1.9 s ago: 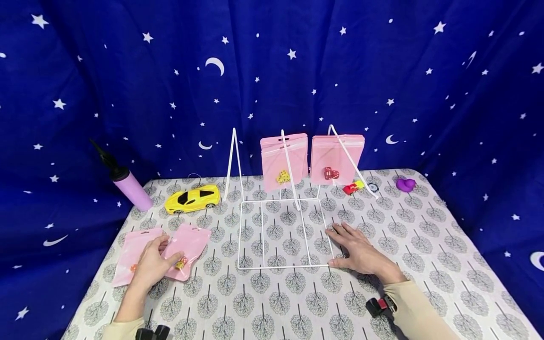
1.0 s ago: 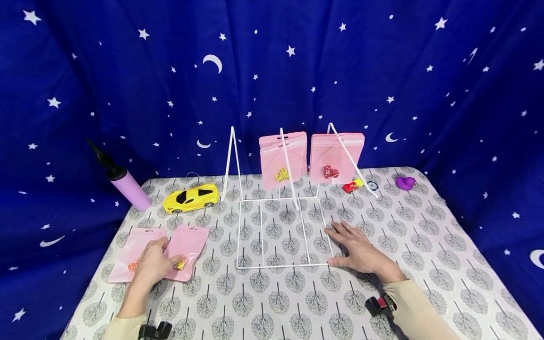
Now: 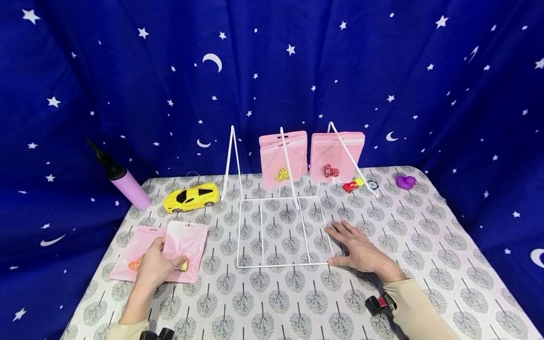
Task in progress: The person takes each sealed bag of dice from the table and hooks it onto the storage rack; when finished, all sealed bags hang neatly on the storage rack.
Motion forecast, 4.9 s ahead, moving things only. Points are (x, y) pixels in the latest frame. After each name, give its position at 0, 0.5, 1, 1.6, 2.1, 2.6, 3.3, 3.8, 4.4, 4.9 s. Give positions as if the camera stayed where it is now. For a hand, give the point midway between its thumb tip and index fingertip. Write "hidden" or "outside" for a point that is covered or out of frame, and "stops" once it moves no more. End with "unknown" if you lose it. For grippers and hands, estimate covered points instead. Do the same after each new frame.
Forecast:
pink sealed bag with multicolored dice: (184, 251) (182, 251) (180, 251) (182, 246) (183, 245) (185, 244) (194, 242) (203, 240) (213, 234) (218, 230)
left hand: (186, 250) (190, 252) (189, 251) (190, 247) (192, 246) (195, 246) (203, 244) (211, 243) (220, 236) (224, 232)

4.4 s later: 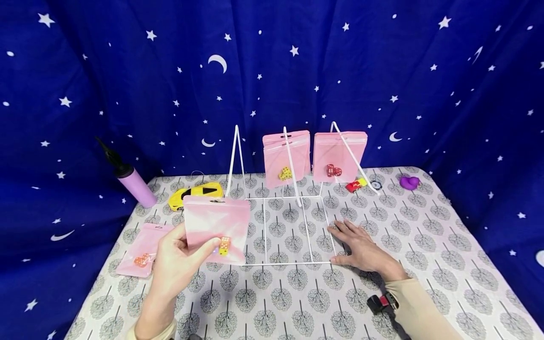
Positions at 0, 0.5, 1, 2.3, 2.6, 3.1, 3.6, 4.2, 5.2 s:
pink sealed bag with multicolored dice: (217, 230) (222, 227) (226, 222) (232, 193) (233, 186) (236, 178) (236, 171) (237, 165) (237, 158)
left hand: (224, 233) (228, 229) (232, 224) (240, 197) (241, 190) (243, 180) (243, 173) (244, 167) (244, 162)

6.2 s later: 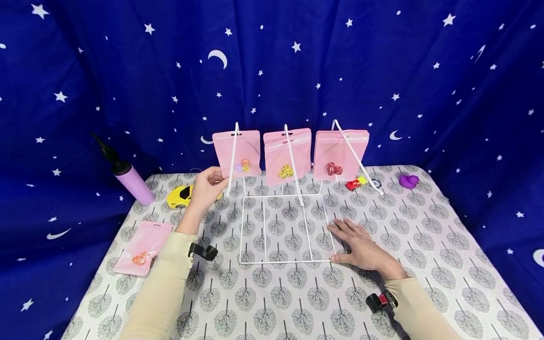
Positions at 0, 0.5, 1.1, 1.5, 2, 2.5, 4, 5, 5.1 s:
left hand: (239, 175) (226, 186) (202, 207) (186, 216) (160, 228) (147, 235) (142, 248) (146, 247) (148, 247)

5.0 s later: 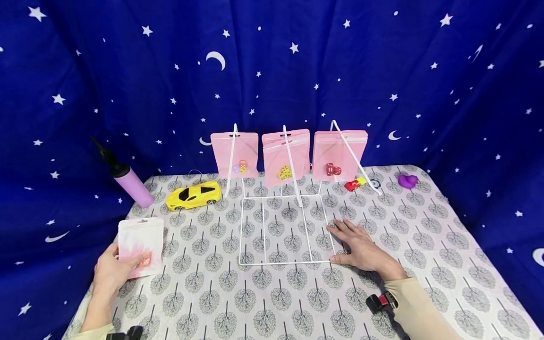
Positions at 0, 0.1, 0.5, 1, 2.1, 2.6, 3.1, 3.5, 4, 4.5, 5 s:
pink sealed bag with orange dice: (141, 247) (141, 247) (142, 243) (142, 242) (170, 251) (181, 257) (191, 253) (201, 247) (219, 241) (221, 231) (227, 223)
left hand: (145, 250) (147, 249) (149, 243) (154, 241) (178, 243) (192, 243) (203, 239) (213, 235) (227, 231) (228, 221) (232, 216)

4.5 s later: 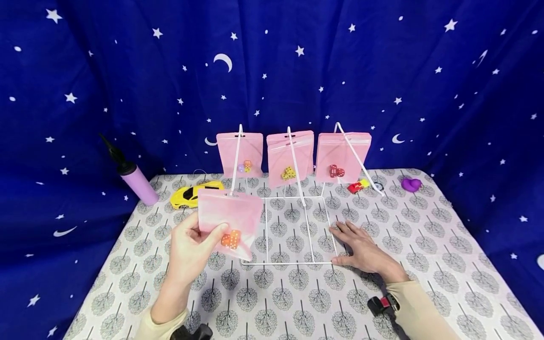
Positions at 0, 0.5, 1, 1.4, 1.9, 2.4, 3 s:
pink sealed bag with orange dice: (230, 223) (232, 217) (234, 204) (236, 192) (237, 183) (238, 174) (239, 166)
left hand: (232, 219) (236, 214) (239, 202) (240, 191) (242, 182) (242, 174) (247, 166)

